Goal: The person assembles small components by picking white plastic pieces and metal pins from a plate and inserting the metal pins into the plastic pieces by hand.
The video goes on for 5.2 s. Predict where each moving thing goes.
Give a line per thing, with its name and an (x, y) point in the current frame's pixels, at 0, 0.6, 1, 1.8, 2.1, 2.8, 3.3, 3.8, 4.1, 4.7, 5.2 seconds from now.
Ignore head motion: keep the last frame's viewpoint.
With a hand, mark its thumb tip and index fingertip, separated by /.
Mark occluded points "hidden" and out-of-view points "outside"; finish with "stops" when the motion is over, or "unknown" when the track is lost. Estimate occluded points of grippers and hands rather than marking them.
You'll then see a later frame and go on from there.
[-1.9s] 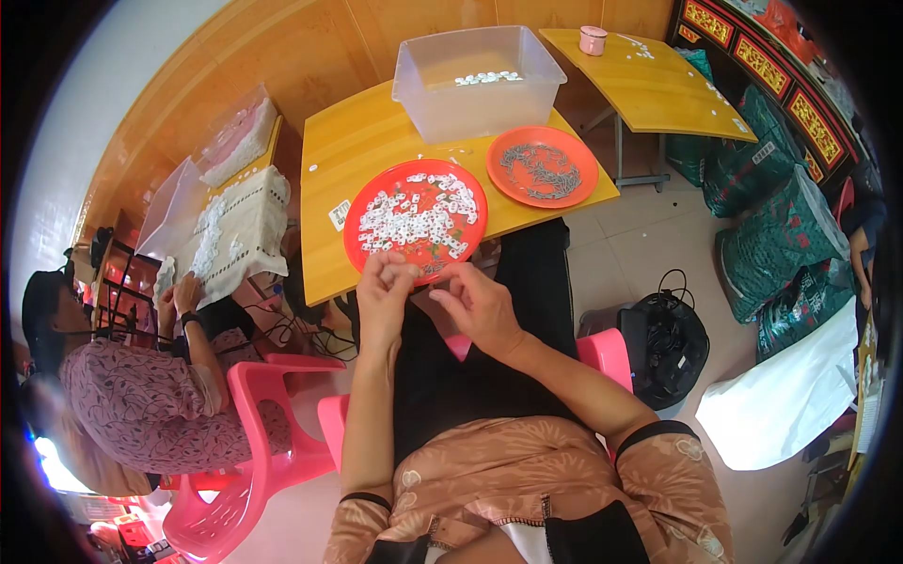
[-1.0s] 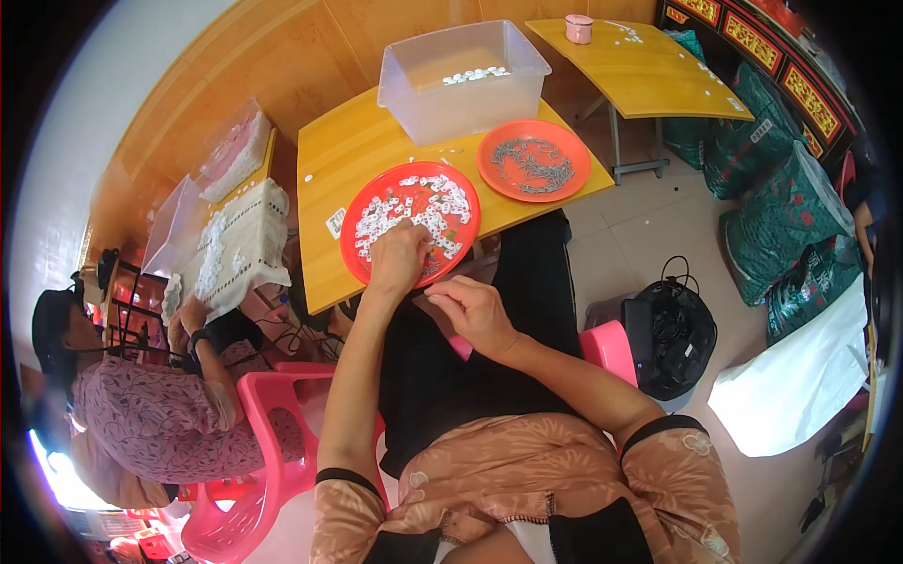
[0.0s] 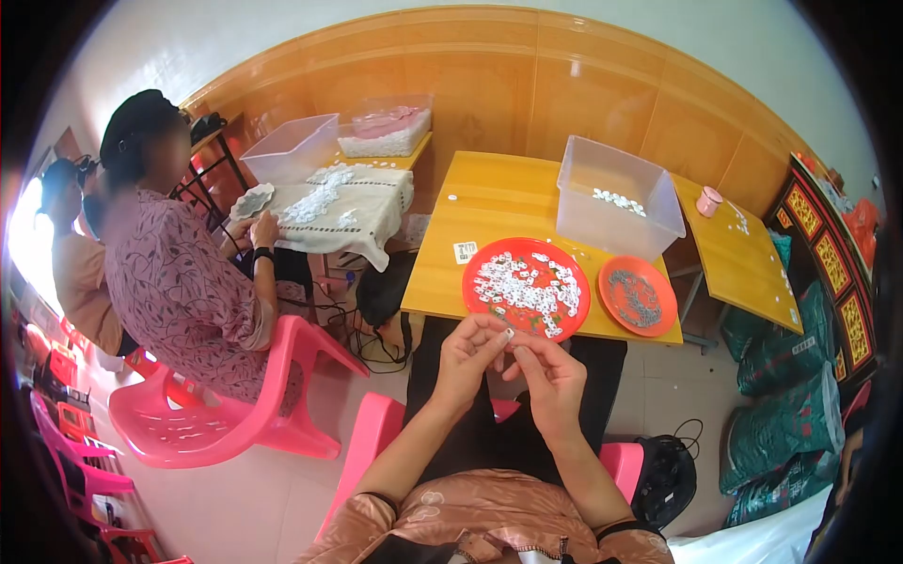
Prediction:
left hand: (507, 336)/(506, 327) (507, 339)/(502, 326) (507, 340)/(509, 336) (517, 346)/(518, 341) (515, 344)/(517, 342) (516, 345)/(516, 342) (511, 345)/(513, 339) (513, 346)/(514, 340) (513, 347)/(513, 338) (513, 349)/(515, 340) (520, 350)/(521, 341)
right hand: (522, 350)/(515, 339) (523, 357)/(515, 343) (538, 345)/(534, 336) (536, 344)/(526, 341) stops

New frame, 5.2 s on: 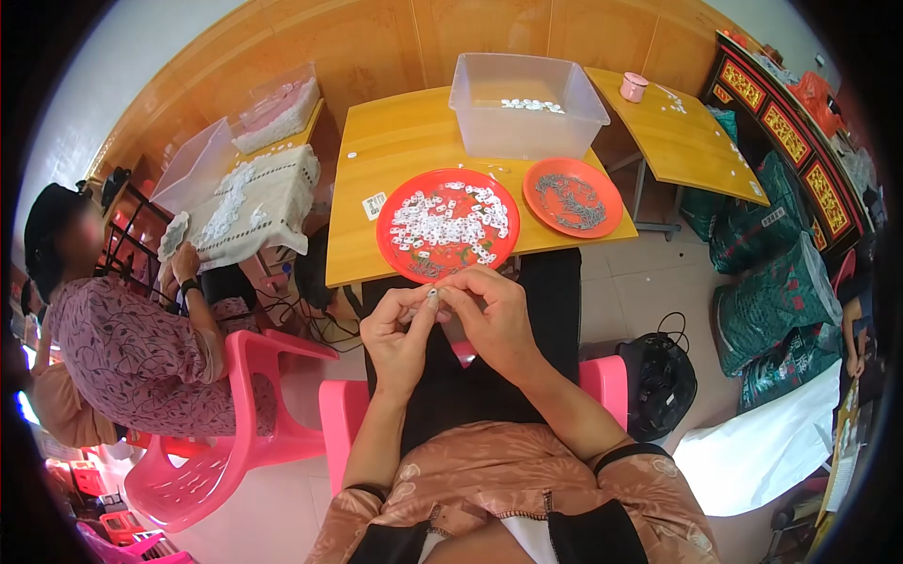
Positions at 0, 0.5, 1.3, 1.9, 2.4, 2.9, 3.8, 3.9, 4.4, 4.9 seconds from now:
small white plastic piece: (432, 292) (426, 287) (432, 291) (346, 273) (336, 274) (346, 272) (360, 274) (378, 277) (403, 294) (407, 292)
left hand: (436, 299)/(435, 289) (427, 295)/(425, 282) (432, 298)/(433, 284) (349, 279)/(347, 270) (335, 281)/(335, 271) (346, 280)/(346, 268) (356, 282)/(357, 272) (375, 283)/(380, 274) (396, 300)/(405, 291) (403, 296)/(407, 287)
right hand: (453, 289)/(449, 286) (449, 287)/(441, 281) (454, 291)/(448, 284) (482, 245)/(479, 240) (444, 230)/(429, 230) (487, 194)/(481, 192) (414, 223)/(414, 219) (424, 253)/(419, 247) (432, 300)/(420, 287) (435, 284)/(421, 270)

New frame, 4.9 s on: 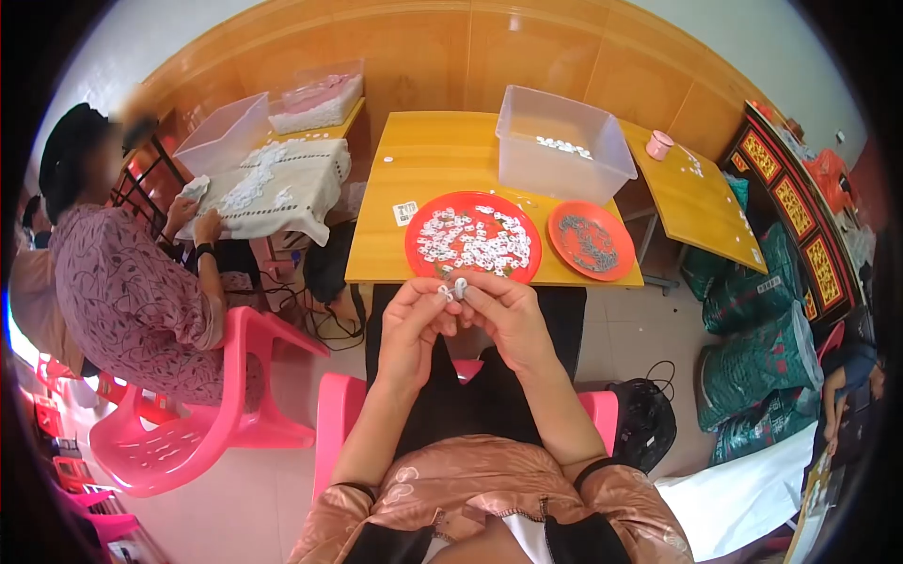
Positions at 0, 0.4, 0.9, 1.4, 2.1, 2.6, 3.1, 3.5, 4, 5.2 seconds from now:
left hand: (440, 295)/(445, 287) (442, 296)/(443, 287) (447, 296)/(446, 287) (452, 299)/(449, 289) (453, 305)/(451, 301) (464, 308)/(468, 280) (464, 307)/(474, 285) (464, 303)/(472, 283) (455, 303)/(467, 284) (454, 311)/(465, 285)
right hand: (472, 289)/(460, 275) (475, 291)/(460, 275) (474, 289)/(461, 272) (475, 294)/(466, 276) (479, 300)/(481, 268) (484, 299)/(487, 265) (481, 297)/(490, 272) (475, 289)/(465, 307) (471, 293)/(461, 310) (466, 318)/(467, 304)

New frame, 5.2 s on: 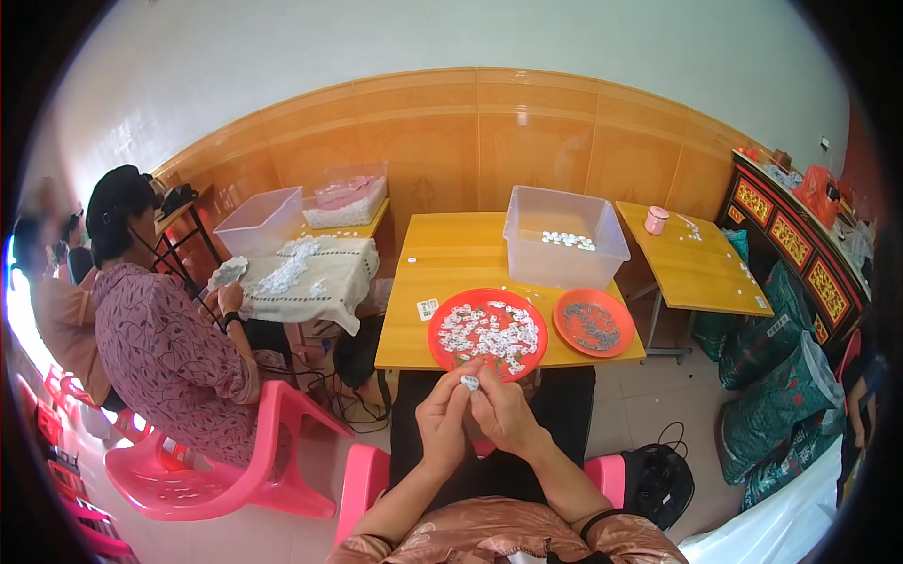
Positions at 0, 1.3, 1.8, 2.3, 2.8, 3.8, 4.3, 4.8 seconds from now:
rounded white plastic shell: (471, 381) (463, 375) (458, 373) (461, 380) (461, 386) (517, 270) (537, 224) hidden
left hand: (466, 387)/(475, 366) (455, 372)/(472, 362) (452, 374)/(469, 363) (454, 382)/(472, 368) (452, 383)/(474, 371) (411, 363)/(422, 354) (421, 363)/(432, 357) (427, 363)/(439, 357)
right hand: (476, 391)/(477, 381) (473, 374)/(471, 385) (469, 382)/(462, 383) (462, 392)/(474, 374) (461, 394)/(475, 393) (470, 416)/(481, 418) (532, 280)/(540, 297) (537, 338)/(537, 340)

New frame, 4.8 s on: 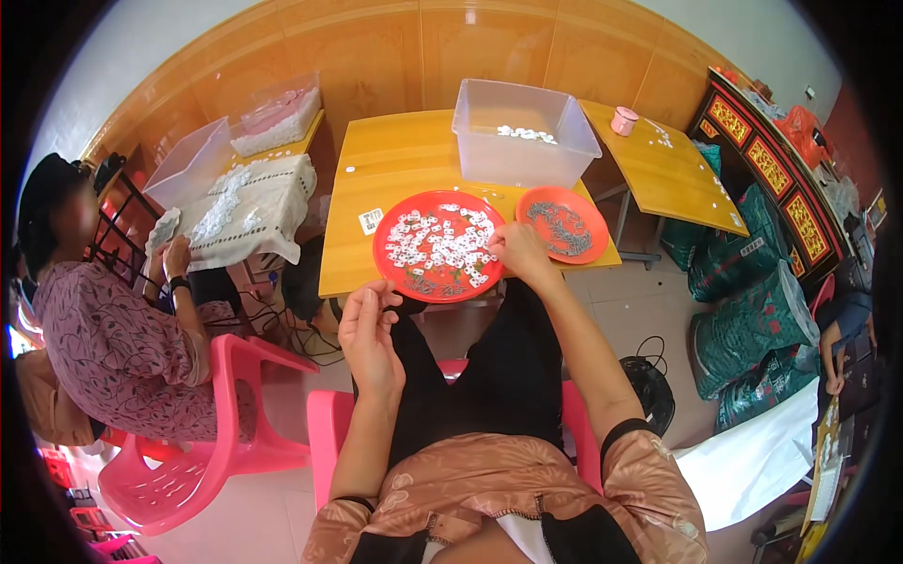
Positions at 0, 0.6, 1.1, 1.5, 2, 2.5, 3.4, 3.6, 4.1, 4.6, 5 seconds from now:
small white plastic piece: hidden hidden (430, 273) (432, 290) (369, 285) (373, 284) (405, 294) stops
left hand: (370, 293)/(383, 283) (396, 295)/(408, 287) (423, 297)/(419, 275) (430, 306)/(431, 289) (371, 289)/(368, 281) (372, 289)/(371, 276) (408, 300)/(405, 285) (408, 300)/(405, 287) (403, 300)/(400, 287) (408, 301)/(405, 287) (413, 302)/(409, 290)
right hand: (500, 245)/(499, 247) (486, 252)/(492, 253) (448, 278)/(455, 274) (445, 293)/(440, 275) (459, 260)/(462, 259) (441, 269)/(447, 268) (436, 289)/(434, 274) (431, 295)/(428, 275) (428, 300)/(424, 276) (428, 300)/(424, 276) (430, 297)/(431, 280)

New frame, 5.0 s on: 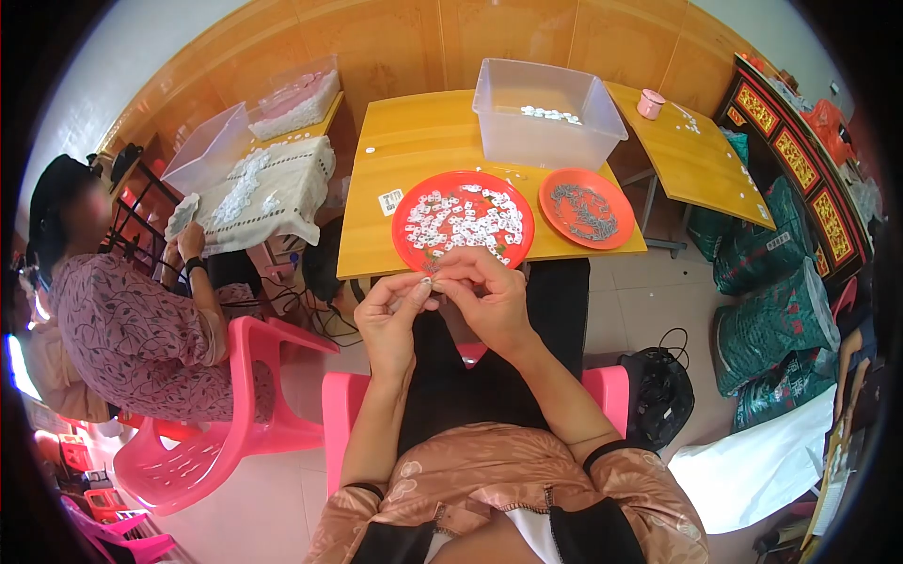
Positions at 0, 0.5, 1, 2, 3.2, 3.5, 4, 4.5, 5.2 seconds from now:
small white plastic piece: (426, 282) (420, 274) (410, 271) (426, 276) (439, 282) (438, 283) (437, 284) (441, 281) (431, 276)
rounded white plastic shell: hidden hidden hidden (465, 245) (453, 281) (451, 284) (450, 285) (447, 284) (434, 273)
left hand: (429, 286)/(425, 273) (420, 279)/(418, 268) (405, 274)/(407, 266) (422, 278)/(421, 269) (436, 285)/(435, 276) stops
right hand: (446, 281)/(448, 263) (442, 279)/(443, 260) (515, 213)/(510, 210) (475, 239)/(467, 235) (463, 276)/(452, 269) (461, 278)/(450, 272) (460, 279)/(449, 275) (455, 277)/(451, 262) (449, 276)/(446, 278)

